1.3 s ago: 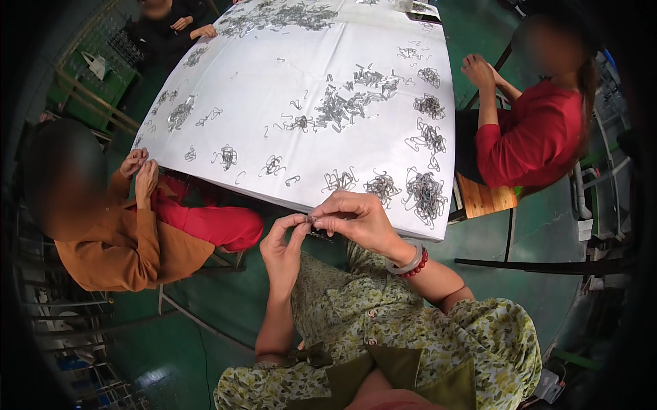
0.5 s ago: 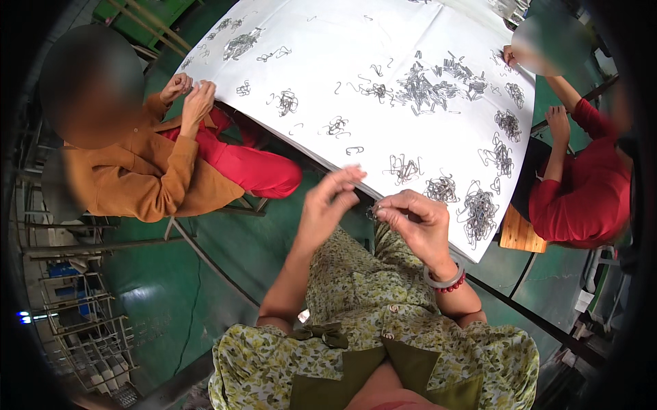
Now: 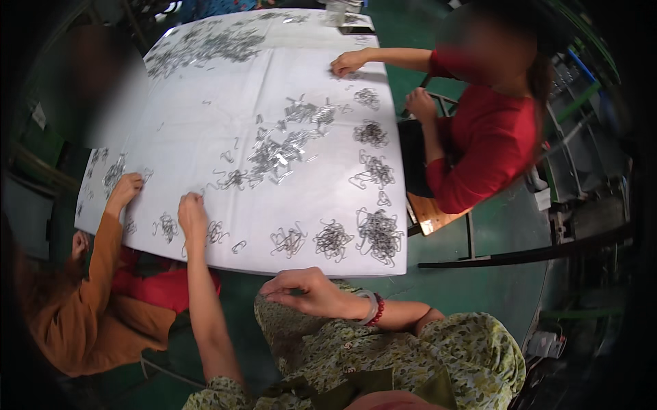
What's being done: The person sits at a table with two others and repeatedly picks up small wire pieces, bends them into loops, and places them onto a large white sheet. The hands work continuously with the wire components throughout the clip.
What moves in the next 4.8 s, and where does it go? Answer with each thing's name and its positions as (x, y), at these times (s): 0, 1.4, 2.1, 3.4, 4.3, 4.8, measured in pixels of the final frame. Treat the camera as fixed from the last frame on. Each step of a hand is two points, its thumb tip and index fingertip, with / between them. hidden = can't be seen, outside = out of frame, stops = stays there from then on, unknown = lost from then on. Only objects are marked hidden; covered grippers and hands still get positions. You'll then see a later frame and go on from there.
chain of metal hooks and clips: (264, 296) (269, 299) (278, 298) (272, 299) (263, 295) (255, 305)
left hand: (198, 199)/(198, 197) (269, 301)/(264, 300) (272, 291)/(267, 287) (213, 211)/(212, 207) (266, 293)/(261, 288) (256, 303)/(251, 301)
right hand: (273, 297)/(263, 289) (297, 175)/(292, 172) (281, 296)/(275, 293) (283, 297)/(267, 292) (296, 242)/(287, 232) (296, 176)/(287, 174)

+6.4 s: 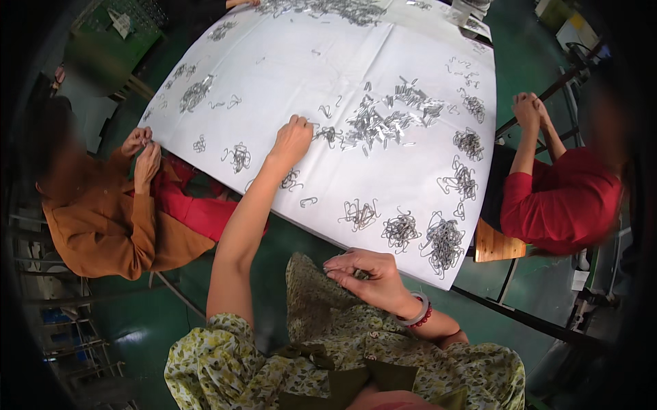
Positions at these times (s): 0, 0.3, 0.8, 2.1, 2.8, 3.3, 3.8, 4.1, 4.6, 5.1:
chain of metal hooks and clips: (327, 272) (327, 270) (333, 270) hidden (323, 236) (321, 246) (322, 250) (316, 253) (317, 255) (312, 260)
left hand: (311, 130)/(309, 130) (304, 134)/(302, 133) (323, 264)/(322, 257) (303, 256)/(303, 247) (321, 235)/(319, 224) (320, 242)/(320, 235) (317, 251)/(315, 246) (314, 254)/(312, 247) (313, 256)/(311, 250) (307, 261)/(306, 254)
right hand: (333, 273)/(328, 265) (331, 273)/(326, 263) (339, 267)/(334, 255) (376, 145)/(371, 138) (331, 237)/(327, 228) (329, 246)/(323, 242) (328, 247)/(324, 240) (324, 253)/(317, 245) (322, 257)/(317, 251) (320, 264)/(315, 259)

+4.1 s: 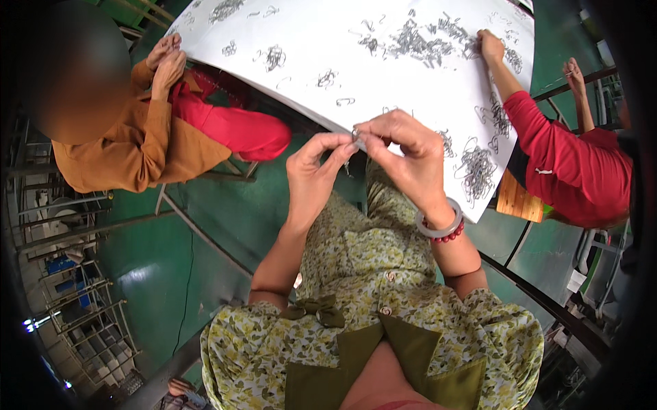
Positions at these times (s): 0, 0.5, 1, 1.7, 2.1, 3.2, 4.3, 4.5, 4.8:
chain of metal hooks and clips: (355, 143) (356, 145) (348, 156) (354, 157) (358, 157) (209, 304) hidden hidden hidden
left hand: (351, 148)/(349, 141) (350, 150)/(348, 143) (339, 161)/(339, 152) (343, 39)/(341, 38) (344, 91)/(346, 86) (40, 241)/(34, 239) unknown
right hand: (366, 140)/(361, 129) (364, 145)/(360, 136) (359, 157)/(354, 149) (364, 170)/(349, 159) (369, 134)/(366, 119) (311, 108)/(302, 106) (332, 137)/(323, 138) stops

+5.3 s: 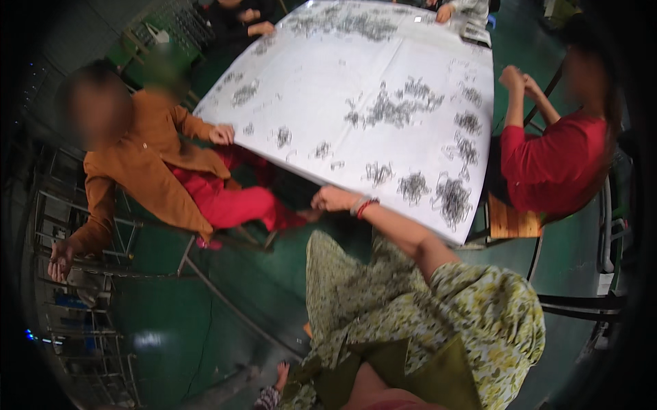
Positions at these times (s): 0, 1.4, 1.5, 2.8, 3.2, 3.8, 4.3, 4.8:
short chain of metal hooks and clips: hidden hidden hidden (384, 176) (367, 149) (388, 114) (366, 137) (335, 173)
right hand: (318, 206)/(310, 205) (403, 170)/(402, 170) (402, 168)/(401, 167) (394, 175)/(395, 164) (383, 145)/(386, 130) (406, 108)/(408, 98) (388, 114)/(383, 112) (338, 168)/(336, 156)

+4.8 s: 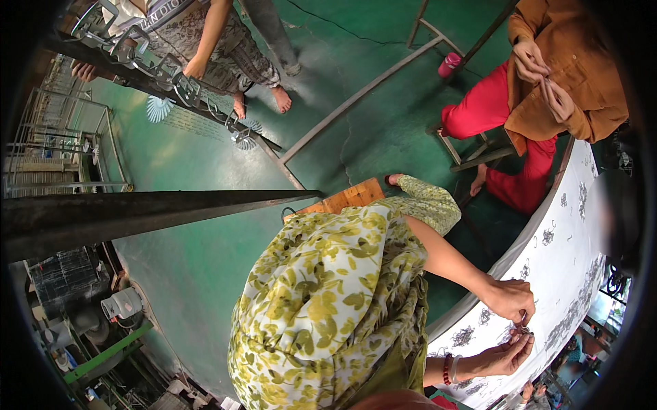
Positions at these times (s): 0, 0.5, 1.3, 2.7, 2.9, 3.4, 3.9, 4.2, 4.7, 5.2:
short chain of metal hooks and clips: (524, 330) (506, 322) (477, 308) hidden hidden hidden hidden hidden hidden (491, 318)
left hand: (515, 326)/(520, 323) (508, 322)/(510, 320) (526, 295)/(526, 293) (510, 331)/(511, 327) (517, 323)/(518, 318) (514, 309)/(517, 305) (511, 319)/(512, 315) (508, 319)/(510, 317) (507, 320)/(509, 317) (490, 310)/(493, 307)
right hand: (526, 339)/(530, 334) (513, 335)/(516, 331) (477, 308)/(481, 308) (500, 340)/(507, 340) (503, 354)/(506, 351) (494, 338)/(495, 339) (502, 334)/(503, 333) (498, 315)/(500, 313) (492, 332)/(493, 332) (492, 327)/(496, 327)

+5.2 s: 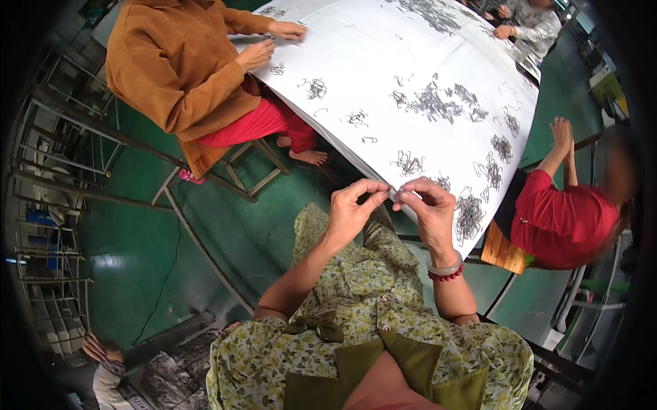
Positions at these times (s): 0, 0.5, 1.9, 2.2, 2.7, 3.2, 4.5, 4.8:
short chain of metal hooks and clips: (393, 194) (390, 185) (383, 203) (403, 185) (399, 189) (385, 209) (383, 192) (375, 191)
left hand: (384, 194)/(382, 187) (385, 195)/(382, 188) (395, 135)/(395, 135) (396, 174)/(400, 174) (389, 165)/(391, 166) (385, 164)/(386, 163) (379, 191)/(383, 187) (371, 186)/(371, 183)
right hand: (402, 195)/(402, 189) (396, 183)/(394, 180) (393, 200)/(391, 192) (406, 188)/(405, 179) (405, 192)/(404, 185) (390, 213)/(389, 204) (435, 120)/(435, 117) (438, 128)/(436, 122)

